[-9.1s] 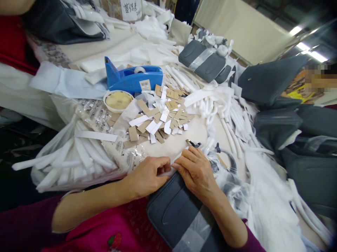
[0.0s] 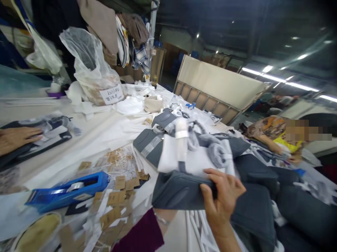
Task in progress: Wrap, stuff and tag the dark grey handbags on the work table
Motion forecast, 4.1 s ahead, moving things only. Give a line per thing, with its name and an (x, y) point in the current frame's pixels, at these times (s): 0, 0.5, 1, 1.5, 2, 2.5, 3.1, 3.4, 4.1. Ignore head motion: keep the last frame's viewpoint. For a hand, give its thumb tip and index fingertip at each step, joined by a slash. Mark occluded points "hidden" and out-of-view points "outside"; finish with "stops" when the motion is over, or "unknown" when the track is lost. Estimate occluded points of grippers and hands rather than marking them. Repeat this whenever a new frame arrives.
dark grey handbag: (190, 175) (133, 157) (124, 172) (137, 175) stops
right hand: (204, 185)/(206, 182) (122, 159)/(136, 155) (127, 168)/(138, 162) outside unknown

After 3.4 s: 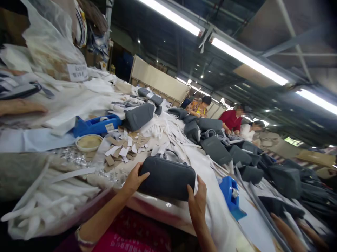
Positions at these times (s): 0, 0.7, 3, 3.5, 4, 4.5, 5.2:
dark grey handbag: (166, 176) (156, 176) (178, 176) (182, 180) (180, 172) (176, 172) (180, 175)
left hand: (150, 172)/(147, 165) (144, 193)/(148, 179) (149, 157)/(149, 154) (150, 162)/(151, 157) (155, 163)/(151, 159) (161, 161)/(158, 157) (164, 164)/(159, 162)
right hand: (190, 183)/(194, 174) (168, 178)/(173, 172) (191, 191)/(186, 184) (196, 188)/(193, 184) (188, 175)/(194, 166) (186, 171)/(189, 162) (187, 174)/(192, 164)

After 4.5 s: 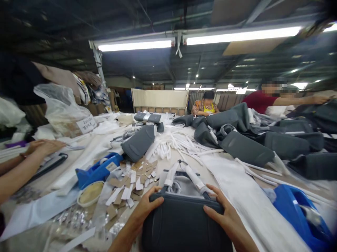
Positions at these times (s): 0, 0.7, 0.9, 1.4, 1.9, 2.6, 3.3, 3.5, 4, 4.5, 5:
left hand: (164, 199)/(164, 192) (170, 202)/(166, 199) (170, 201)/(167, 199) (171, 199)/(169, 199) (174, 191)/(166, 186) (186, 194)/(191, 195) (187, 195)/(190, 189) (186, 195)/(191, 188) (184, 194)/(191, 187) (184, 194)/(191, 188) (183, 193)/(190, 184)
right hand: (206, 204)/(207, 186) (209, 210)/(212, 188) (208, 208)/(212, 190) (207, 205)/(208, 189) (178, 211)/(172, 201) (188, 207)/(181, 207) (196, 194)/(201, 179) (196, 191)/(200, 180) (196, 191)/(198, 183) unknown

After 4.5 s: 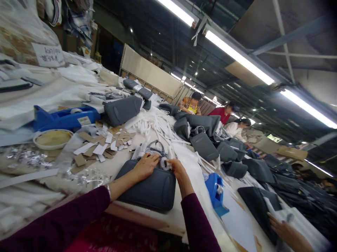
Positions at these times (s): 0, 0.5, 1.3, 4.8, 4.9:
brown hang tag with string: hidden hidden hidden (148, 119) (170, 127)

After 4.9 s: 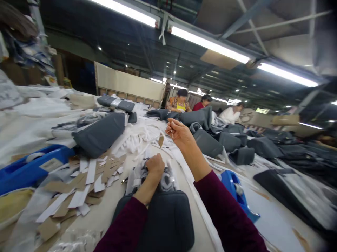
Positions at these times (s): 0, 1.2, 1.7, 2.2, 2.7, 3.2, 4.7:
dark grey handbag: (155, 213) (173, 210) stops
brown hang tag with string: (161, 141) (178, 160) (182, 173) (174, 159) (174, 159) hidden (162, 154)
left hand: (161, 158)/(161, 158) (180, 155)/(179, 152) (175, 151)/(174, 147) (174, 151)/(173, 147) (171, 149)/(169, 144) (155, 163)/(157, 162) (160, 154)/(160, 152)
right hand: (170, 124)/(170, 120) (177, 164)/(169, 151) (181, 166)/(173, 156) (175, 162)/(169, 154) (178, 155)/(173, 155) (173, 142)/(172, 144) (166, 154)/(163, 150)

